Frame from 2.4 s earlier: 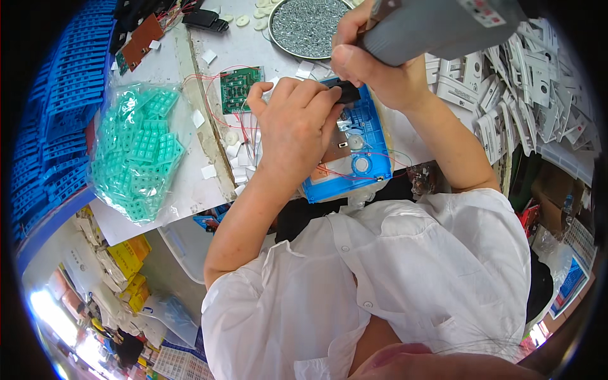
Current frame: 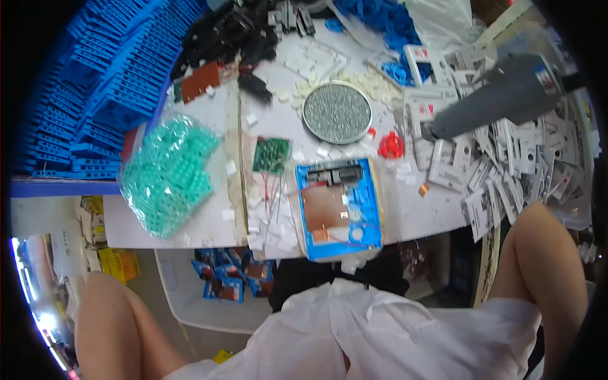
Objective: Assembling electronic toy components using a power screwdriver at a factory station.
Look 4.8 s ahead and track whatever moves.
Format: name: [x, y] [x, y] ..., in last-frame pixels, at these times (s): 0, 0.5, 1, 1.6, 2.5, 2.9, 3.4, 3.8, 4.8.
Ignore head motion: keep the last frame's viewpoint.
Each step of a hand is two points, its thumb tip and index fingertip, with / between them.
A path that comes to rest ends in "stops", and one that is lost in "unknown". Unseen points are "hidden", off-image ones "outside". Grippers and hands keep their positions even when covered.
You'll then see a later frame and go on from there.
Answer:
gray power screwdriver: [494, 97] [494, 97] [494, 97] [466, 93] [483, 85] stops
blue toy panel with circuit board and wires: [338, 209] [338, 209] [338, 209] [338, 209] [339, 209] [338, 209] [342, 207] [183, 295] [239, 269]

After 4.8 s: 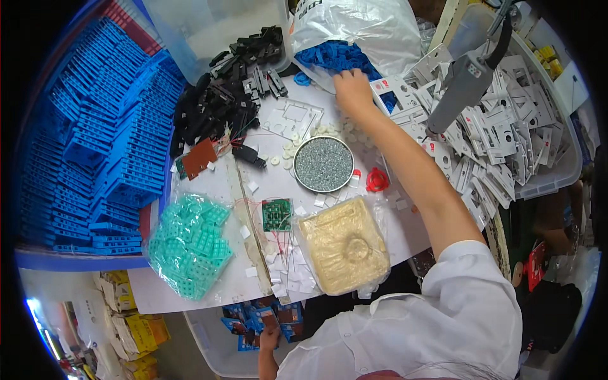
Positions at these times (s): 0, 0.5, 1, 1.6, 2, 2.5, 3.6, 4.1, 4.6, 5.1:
blue plastic wheel knob: hidden [315, 115] [349, 250] [353, 246] stops
blue toy panel with empty keypad holes: hidden hidden hidden hidden hidden hidden hidden hidden [123, 184] [107, 195]
white printed faceplate: hidden hidden hidden hidden hidden hidden hidden [400, 121] [409, 92] [411, 128]
left hand: [278, 329]/[276, 329] [280, 339]/[274, 331] [347, 287]/[350, 270] [351, 283]/[356, 263] [357, 292]/[354, 261] [356, 290]/[355, 262] [360, 289]/[361, 262] [199, 185]/[192, 176] [135, 179]/[132, 192] [112, 201]/[110, 213]
right hand: [342, 90]/[339, 77] [331, 124]/[324, 117] [365, 263]/[354, 247] [370, 263]/[364, 250] [385, 246]/[381, 239] [393, 205]/[391, 197] [384, 140]/[379, 120] [436, 73]/[435, 68] [459, 79]/[456, 69] [469, 74]/[464, 59]

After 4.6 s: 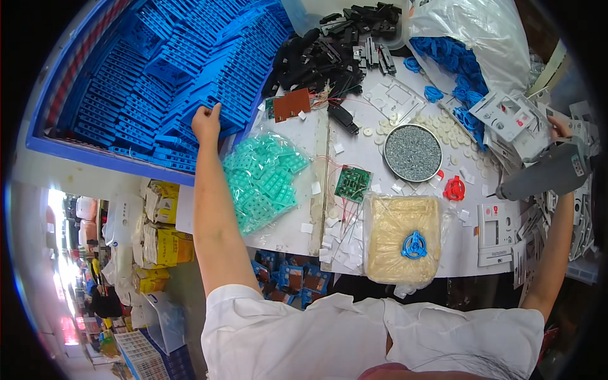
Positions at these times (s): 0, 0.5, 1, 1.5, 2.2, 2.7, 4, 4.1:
blue toy panel with empty keypad holes: [204, 106] [186, 112] [301, 234] [374, 254] [401, 246] [392, 232] [394, 244] [394, 244]
white printed faceplate: hidden hidden [528, 176] [530, 204] [456, 265] [391, 253] [379, 263] [379, 263]
white printed faceplate: [508, 119] [500, 154] [484, 198] stops
left hand: [219, 106]/[212, 117] [188, 118]/[183, 129] [237, 217]/[250, 201] [328, 233]/[340, 215] [350, 229]/[371, 221] [348, 231]/[358, 211] [331, 238]/[349, 220] [330, 238]/[349, 220]
right hand: [554, 127]/[553, 116] [564, 126]/[564, 110] [554, 188]/[560, 175] [555, 194]/[558, 180] [452, 315]/[458, 319] [418, 268]/[436, 219] [403, 289]/[418, 234] [403, 288]/[418, 234]

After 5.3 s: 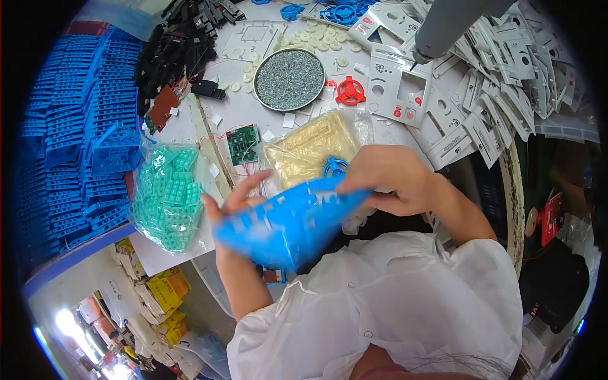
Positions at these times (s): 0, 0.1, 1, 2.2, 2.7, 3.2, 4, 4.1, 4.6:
blue toy panel with empty keypad holes: [290, 223] [311, 227] [316, 172] [312, 169] stops
white printed faceplate: [307, 221] [309, 221] [315, 167] [305, 148] stops
left hand: [201, 194]/[260, 172] [232, 191]/[271, 166] [289, 186]/[279, 159] [326, 203]/[327, 182] [326, 203]/[329, 180] [328, 204]/[330, 180] [325, 203]/[337, 183] [322, 201]/[336, 182] [320, 202]/[336, 184]
right hand: [361, 201]/[336, 180] [356, 189]/[336, 192] [351, 171]/[342, 150] [355, 50]/[352, 44] [345, 174]/[344, 169] [343, 170]/[345, 165] [357, 196]/[347, 174] [353, 200]/[345, 176] [374, 190]/[366, 165]

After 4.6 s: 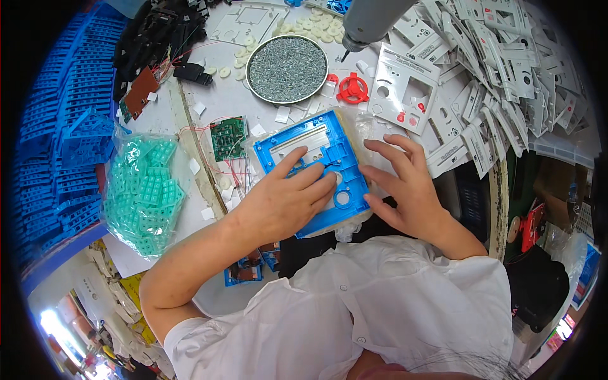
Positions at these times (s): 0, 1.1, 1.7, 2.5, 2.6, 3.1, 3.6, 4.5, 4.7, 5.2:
gray power screwdriver: [375, 17] [478, 41] [511, 97] [504, 203] [519, 191] [517, 178] [504, 178] [441, 175] [429, 183] [513, 76]
left hand: [312, 206]/[331, 187] [291, 74]/[287, 70] [317, 128]/[312, 127] [347, 204]/[346, 199] [331, 168]/[328, 159] [346, 230]/[339, 186] [342, 226]/[336, 183] [337, 227]/[334, 190] [341, 220]/[338, 187] [251, 191]/[239, 170]
right hand: [372, 196]/[367, 169] [432, 58]/[403, 15] [455, 149]/[434, 89] [433, 262]/[421, 211] [451, 244]/[434, 192] [444, 212]/[439, 166] [415, 212]/[415, 168] [334, 196]/[342, 182] [333, 201]/[341, 193] [436, 86]/[428, 50]

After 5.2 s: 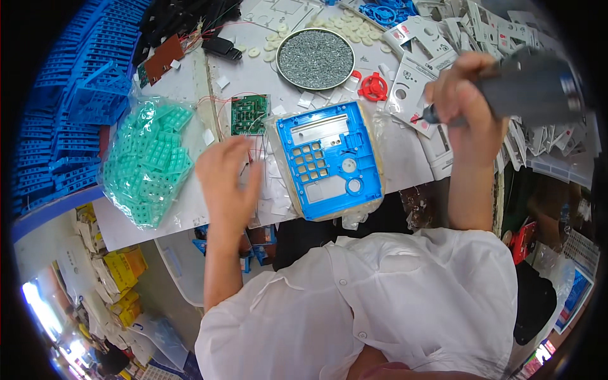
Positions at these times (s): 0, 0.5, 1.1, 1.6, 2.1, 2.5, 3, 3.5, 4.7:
gray power screwdriver: [518, 92] [456, 154] [440, 176] [476, 143] [464, 153] [463, 168] [459, 176] [459, 158] [385, 112]
blue toy panel with empty keypad holes: [329, 161] [329, 161] [329, 161] [329, 161] [329, 161] [329, 161] [329, 161] [326, 156] [297, 150]
left hand: [264, 170]/[257, 145] [342, 200]/[347, 177] [350, 199]/[350, 173] [347, 176]/[349, 161] [346, 165]/[348, 156] [347, 165]/[348, 156] [348, 167]/[348, 155] [342, 154]/[343, 146] [420, 138]/[399, 53]
right hand: [458, 87]/[453, 58] [372, 167]/[382, 142] [358, 171]/[360, 161] [397, 162]/[394, 133] [389, 167]/[389, 142] [391, 176]/[389, 158] [384, 179]/[384, 155] [375, 163]/[382, 139] [326, 135]/[330, 116]

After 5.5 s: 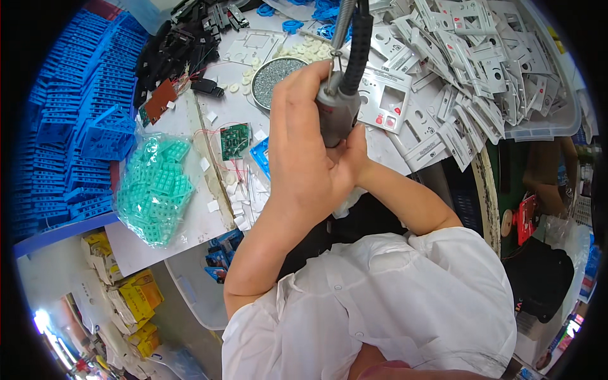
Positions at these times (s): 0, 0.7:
left hand: [351, 130]/[324, 66] [325, 160]/[278, 106]

